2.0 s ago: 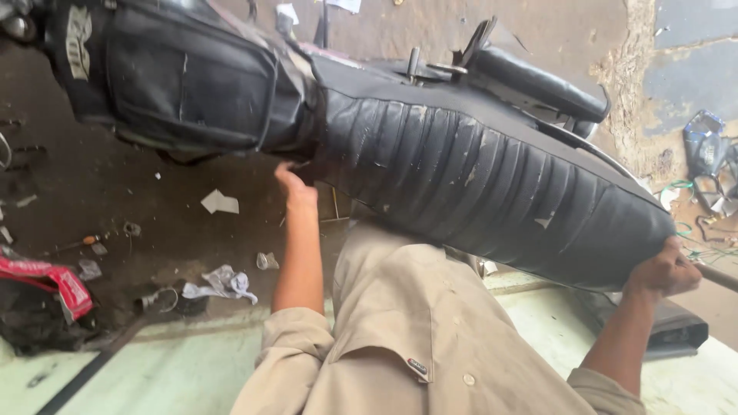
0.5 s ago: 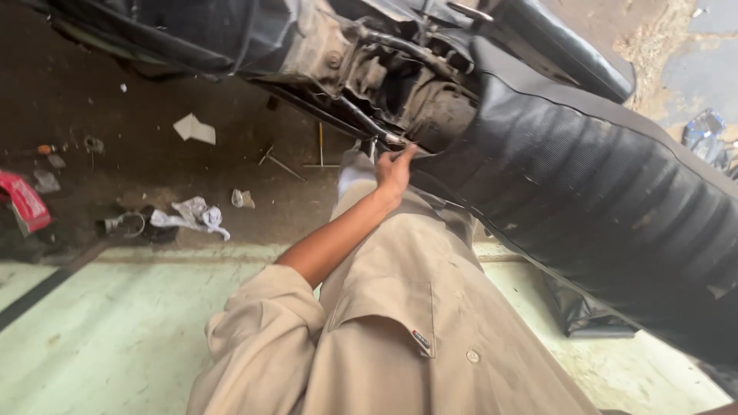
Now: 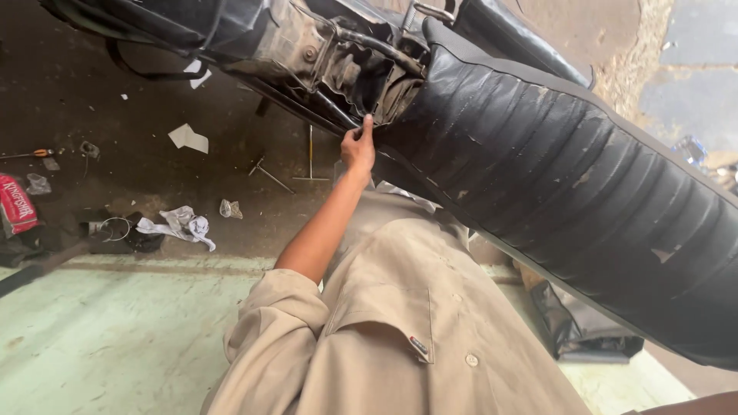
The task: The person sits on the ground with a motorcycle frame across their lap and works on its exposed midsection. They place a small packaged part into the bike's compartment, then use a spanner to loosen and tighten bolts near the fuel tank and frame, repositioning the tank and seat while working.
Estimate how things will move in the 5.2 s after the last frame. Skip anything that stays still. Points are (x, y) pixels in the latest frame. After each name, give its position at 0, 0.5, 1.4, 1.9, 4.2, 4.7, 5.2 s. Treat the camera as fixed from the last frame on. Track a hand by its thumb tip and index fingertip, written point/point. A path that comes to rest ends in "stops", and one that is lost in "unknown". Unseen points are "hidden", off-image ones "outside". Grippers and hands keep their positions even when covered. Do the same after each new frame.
black ribbed motorcycle seat: (571, 184) (547, 177) (336, 219) stops
left hand: (370, 117)/(365, 132) (357, 118)/(357, 119) (175, 315)/(185, 319) (37, 253)/(51, 256) unknown

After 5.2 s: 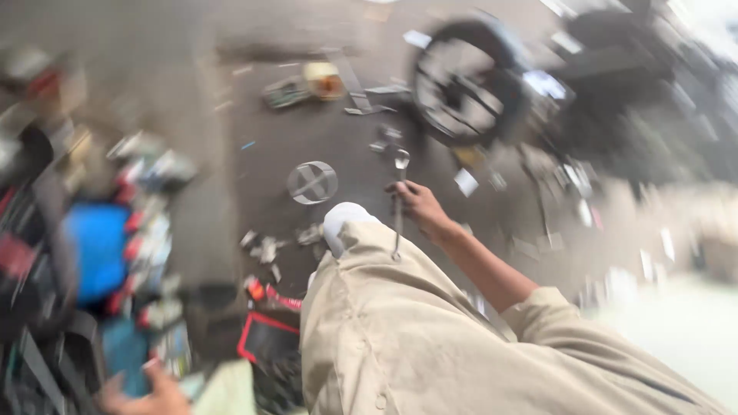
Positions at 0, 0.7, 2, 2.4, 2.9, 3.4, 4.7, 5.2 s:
silver double-ended ring spanner: (399, 207) (431, 261) (510, 79) (473, 70) (487, 107) stops
right hand: (402, 180)/(391, 189) (403, 272)/(409, 267) (524, 95)/(521, 80) (491, 97)/(488, 83) (561, 180)/(561, 181) (560, 180)/(562, 181) (569, 202)/(573, 196) (568, 217)/(570, 211)

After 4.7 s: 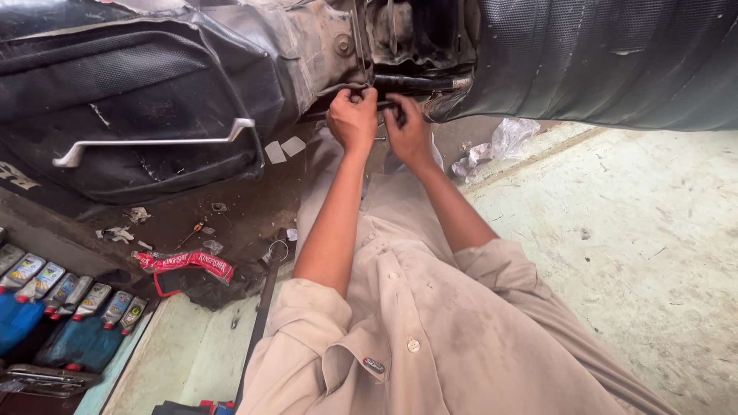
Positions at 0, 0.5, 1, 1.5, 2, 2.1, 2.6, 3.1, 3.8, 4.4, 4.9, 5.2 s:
left hand: (368, 87)/(362, 98) (368, 90)/(361, 84) (362, 92)/(353, 90) (364, 94)/(356, 100) (359, 99)/(355, 98) (359, 103)/(353, 103) (355, 93)/(349, 98) (334, 99)/(336, 93) (321, 85)/(330, 85) stops
right hand: (387, 111)/(391, 95) (395, 129)/(397, 115) (408, 143)/(410, 129) (414, 153)/(416, 137) (427, 169)/(429, 153) (427, 167)/(429, 150) (397, 156)/(397, 139) (355, 103)/(362, 89) (351, 98)/(361, 79) (343, 96)/(349, 91) (356, 123)/(360, 119) (347, 106)/(352, 100)

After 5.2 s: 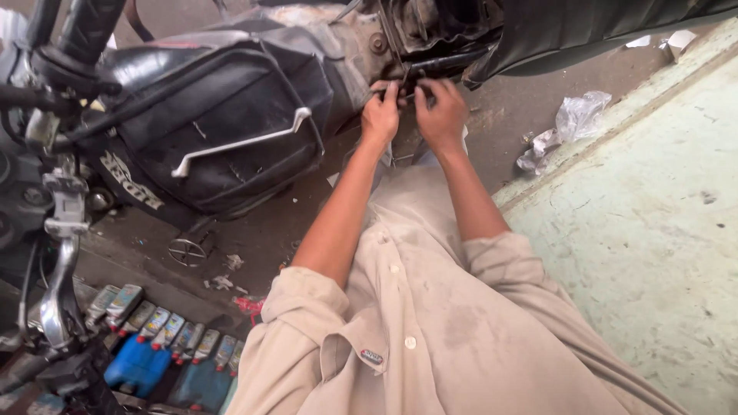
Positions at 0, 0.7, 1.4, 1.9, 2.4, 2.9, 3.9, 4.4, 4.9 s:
left hand: (390, 85)/(398, 86) (387, 82)/(394, 83) (388, 84)/(396, 84) (389, 82)/(396, 81) (391, 81)/(400, 84) (363, 155)/(355, 151) outside outside outside
right hand: (422, 93)/(425, 87) (412, 87)/(422, 80) (409, 81)/(417, 72) (409, 79)/(414, 79) (430, 85)/(428, 96) (421, 85)/(421, 89) outside outside outside

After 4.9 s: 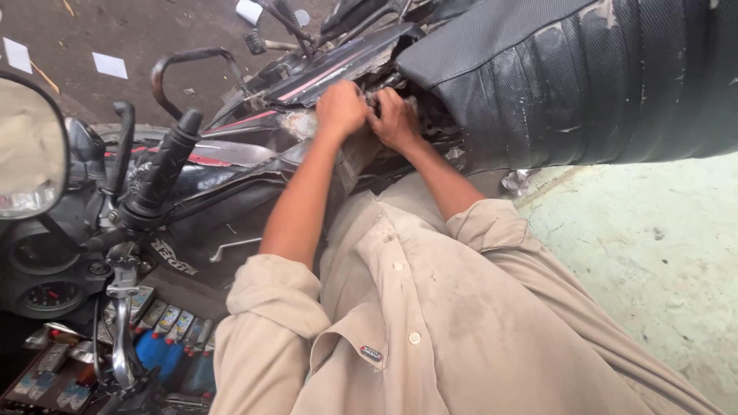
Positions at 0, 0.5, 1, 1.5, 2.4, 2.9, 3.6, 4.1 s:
left hand: (363, 101)/(359, 98) (361, 99)/(361, 95) (363, 101)/(360, 97) (361, 98)/(360, 95) (356, 96)/(353, 88) (324, 86)/(312, 80) (348, 114)/(343, 113) (348, 109)/(346, 110)
right hand: (368, 109)/(376, 103) (369, 108)/(375, 100) (369, 108)/(376, 105) (369, 110)/(376, 103) (382, 116)/(380, 107) (364, 100)/(366, 93) stops

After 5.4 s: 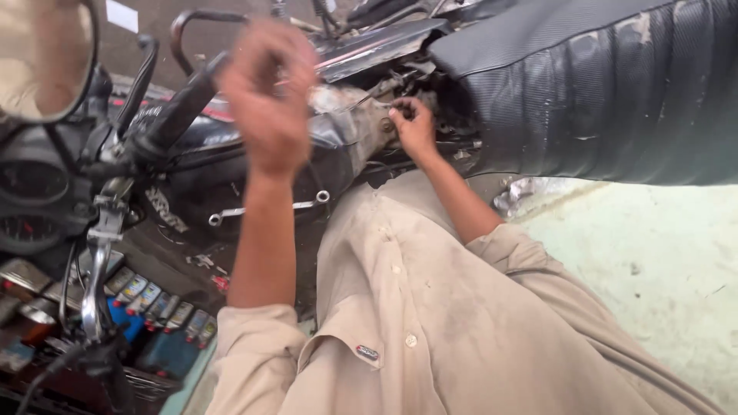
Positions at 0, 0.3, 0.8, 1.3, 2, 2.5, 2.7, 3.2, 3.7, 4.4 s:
silver double-ended ring spanner: (271, 209) (271, 209) (274, 215) (495, 245) (385, 196) (456, 263) (481, 220) (421, 254) (400, 305) (329, 280)
fuel tank with black RIDER cover: (236, 167) (236, 167) (236, 167) (248, 158) (226, 204) (271, 177) stops
left hand: (317, 69)/(319, 84) (358, 245)/(346, 246) (297, 274)/(282, 275) (332, 215)/(330, 202) (254, 322)/(238, 312) (450, 278)/(450, 238) (496, 225)/(496, 228) (426, 241)/(435, 251) (391, 290)/(400, 296) (350, 258)/(327, 264)
right hand: (390, 112)/(391, 107) (350, 133)/(352, 126) (316, 237)/(314, 226) (470, 245)/(453, 253) (375, 216)/(376, 219) (474, 274)/(479, 257) (558, 254)/(562, 243) (706, 132)/(695, 118) (691, 92)/(684, 76) (576, 210)/(577, 198)

